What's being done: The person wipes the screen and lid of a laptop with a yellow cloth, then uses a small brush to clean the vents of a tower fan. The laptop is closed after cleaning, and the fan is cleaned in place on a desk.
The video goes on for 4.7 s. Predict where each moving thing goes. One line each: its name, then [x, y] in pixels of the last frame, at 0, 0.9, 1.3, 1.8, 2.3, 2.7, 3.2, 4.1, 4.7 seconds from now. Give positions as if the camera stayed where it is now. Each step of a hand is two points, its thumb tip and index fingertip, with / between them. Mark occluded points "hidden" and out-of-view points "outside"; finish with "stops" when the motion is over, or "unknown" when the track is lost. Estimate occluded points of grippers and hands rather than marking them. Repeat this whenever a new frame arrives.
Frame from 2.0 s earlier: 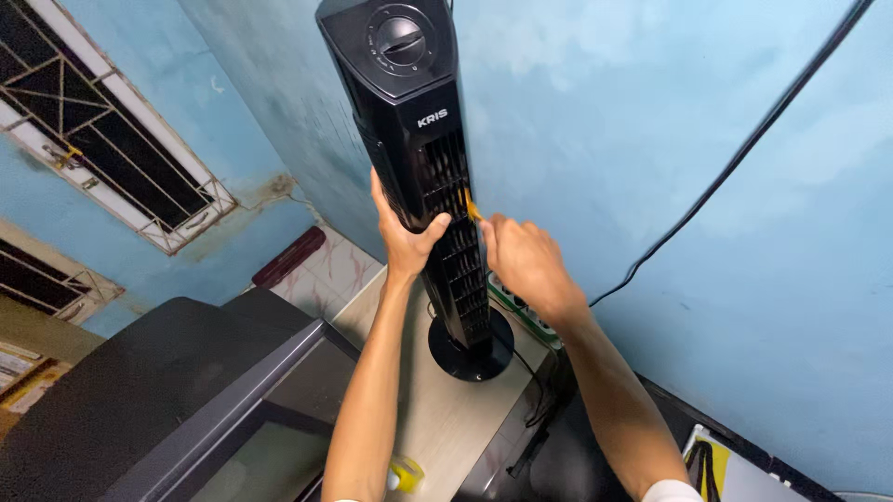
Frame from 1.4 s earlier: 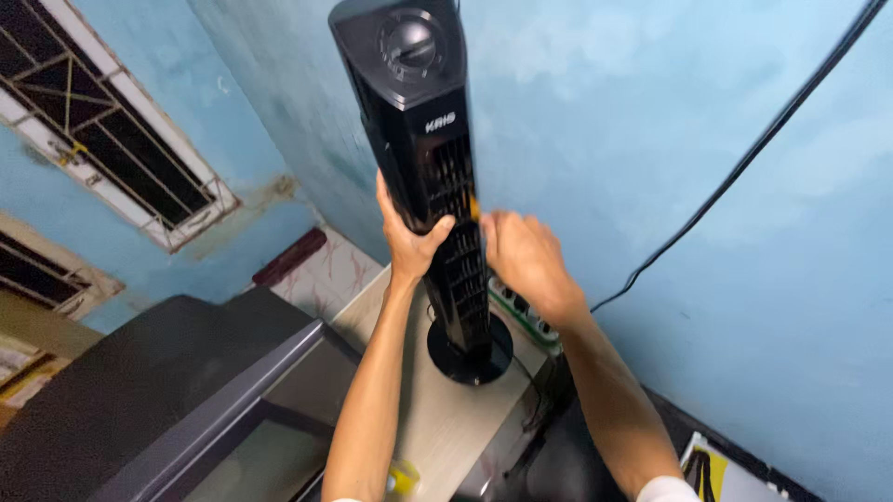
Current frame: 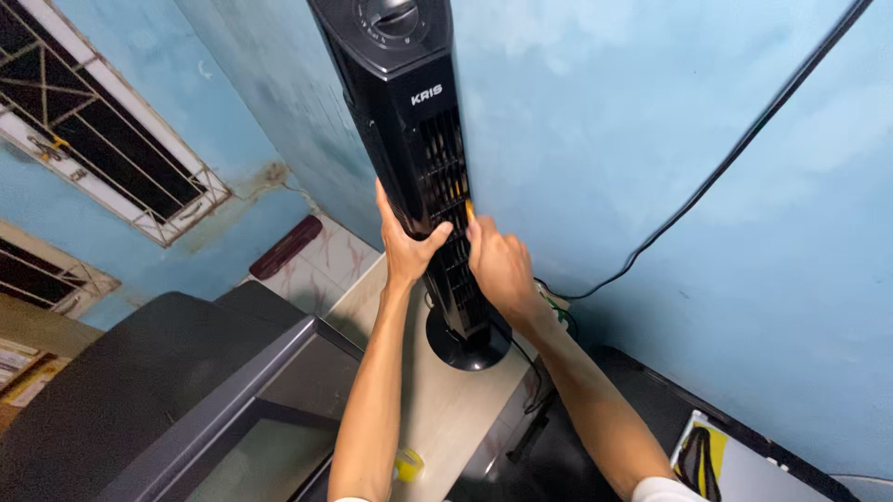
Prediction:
small yellow-bristled brush: [470, 215] [474, 227] [475, 212] [477, 232] [466, 209] [471, 226] [472, 243] [475, 238] [478, 236]
left hand: [452, 224]/[380, 173] [450, 225]/[381, 174] [452, 224]/[383, 175] [449, 223]/[379, 174] [448, 224]/[378, 179] [463, 249]/[389, 193] [460, 256]/[391, 203] stops
right hand: [475, 232]/[481, 243] [482, 233]/[488, 245] [481, 223]/[485, 235] [484, 232]/[488, 246] [474, 220]/[477, 233] [476, 235]/[481, 240] [483, 256]/[479, 255] stops

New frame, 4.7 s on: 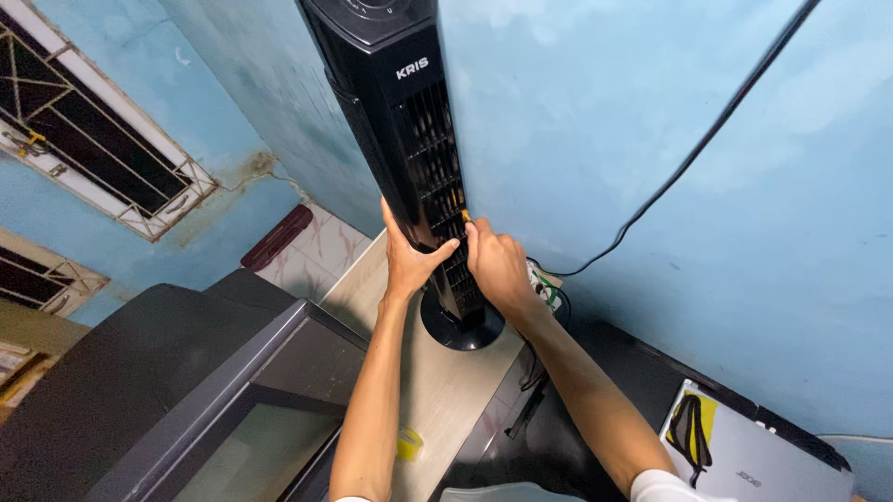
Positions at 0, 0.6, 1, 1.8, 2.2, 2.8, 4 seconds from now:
small yellow-bristled brush: [467, 219] [470, 225] [475, 222] [474, 252] stops
left hand: [455, 243]/[381, 191] [456, 243]/[382, 193] [456, 243]/[382, 192] [460, 267]/[395, 212] stops
right hand: [471, 232]/[479, 241] [479, 244]/[487, 253] [483, 241]/[489, 249] [482, 271]/[483, 274] [480, 265]/[483, 268] [480, 265]/[480, 268] [484, 266]/[472, 278]

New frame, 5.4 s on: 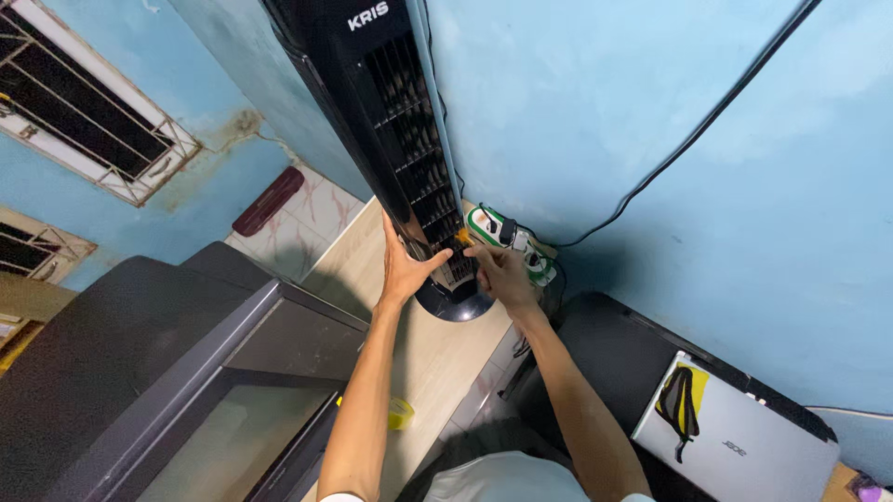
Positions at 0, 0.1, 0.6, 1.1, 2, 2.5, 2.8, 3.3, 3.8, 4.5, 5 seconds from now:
small yellow-bristled brush: [467, 241] [469, 250] [467, 236] [464, 236] [468, 240] [468, 242] [469, 241] [469, 245] [471, 257] [471, 257] [473, 265]
left hand: [449, 253]/[382, 199] [448, 253]/[383, 200] [450, 252]/[380, 204] [449, 251]/[381, 207] [447, 254]/[401, 229] stops
right hand: [479, 250]/[467, 260] [476, 257]/[470, 272] [472, 249]/[471, 269] [473, 241]/[486, 263] [470, 242]/[479, 266] [470, 245]/[483, 271] [474, 249]/[485, 273] [476, 255]/[483, 272] [478, 265]/[486, 287] [476, 264]/[487, 291] [480, 269]/[490, 294]

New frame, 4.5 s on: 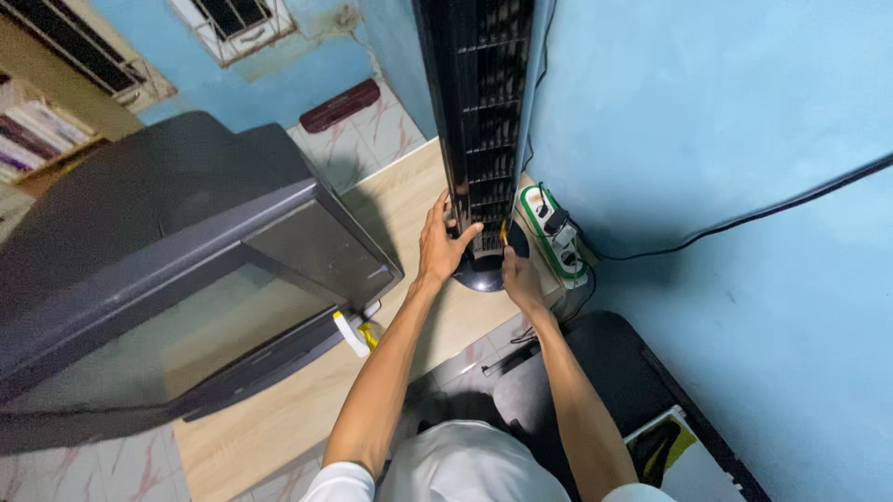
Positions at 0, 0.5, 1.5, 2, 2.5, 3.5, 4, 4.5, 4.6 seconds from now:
small yellow-bristled brush: [505, 238] [504, 247] [503, 257] [505, 246] [505, 251] [504, 252] [504, 257] [504, 257] [506, 245]
right hand: [508, 247]/[508, 277] [509, 253]/[509, 282] [507, 267]/[510, 284] [508, 257]/[507, 280] stops

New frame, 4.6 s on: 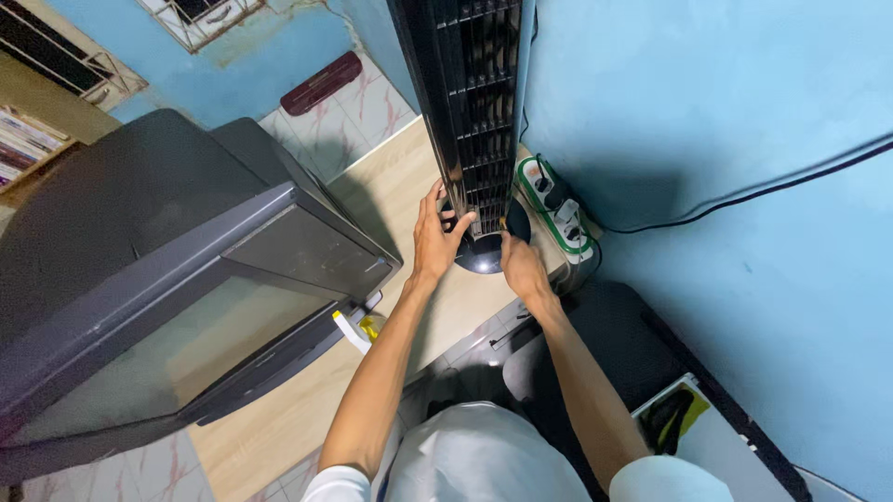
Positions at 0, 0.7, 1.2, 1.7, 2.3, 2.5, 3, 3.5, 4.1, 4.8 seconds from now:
small yellow-bristled brush: [504, 229] [504, 256] [500, 230] [501, 231] [498, 237] [499, 227] [498, 229] [498, 227] [499, 228] [499, 217]
right hand: [507, 241]/[509, 263] [506, 263]/[514, 282] [502, 243]/[506, 261] [503, 243]/[508, 261] [499, 244]/[505, 259] [500, 242]/[502, 258] [500, 243]/[502, 257] [497, 240]/[498, 257] [501, 233]/[501, 253] [500, 227]/[499, 245]

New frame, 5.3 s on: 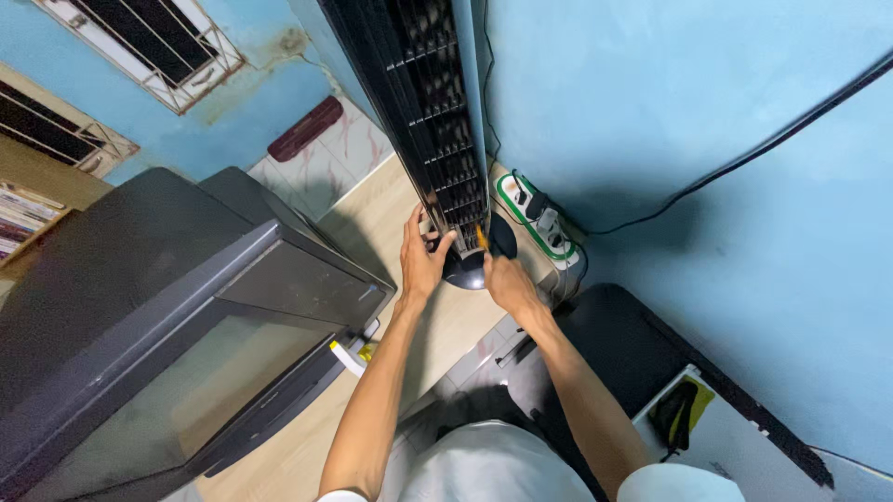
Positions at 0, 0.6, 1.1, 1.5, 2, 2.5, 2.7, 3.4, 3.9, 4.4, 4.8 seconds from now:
small yellow-bristled brush: [483, 243] [480, 233] [481, 232] [482, 247] [483, 245] [481, 241] [480, 245] [480, 228] [483, 228] [479, 232] [477, 216]
left hand: [453, 234]/[419, 199] [454, 238]/[419, 203] [454, 238]/[419, 204] [454, 238]/[420, 203] [454, 236]/[420, 203] [453, 238]/[419, 203] [454, 238]/[418, 204] [453, 239]/[419, 204] [457, 241]/[418, 205] [458, 225]/[385, 148] [458, 224]/[391, 152]
right hand: [486, 247]/[489, 267] [483, 248]/[487, 268] [486, 247]/[491, 266] [485, 248]/[488, 267] [489, 248]/[487, 265] [488, 257]/[486, 265] [487, 253]/[484, 266] [486, 243]/[486, 258] [489, 242]/[491, 262] [489, 235]/[494, 260] [484, 229]/[490, 258]

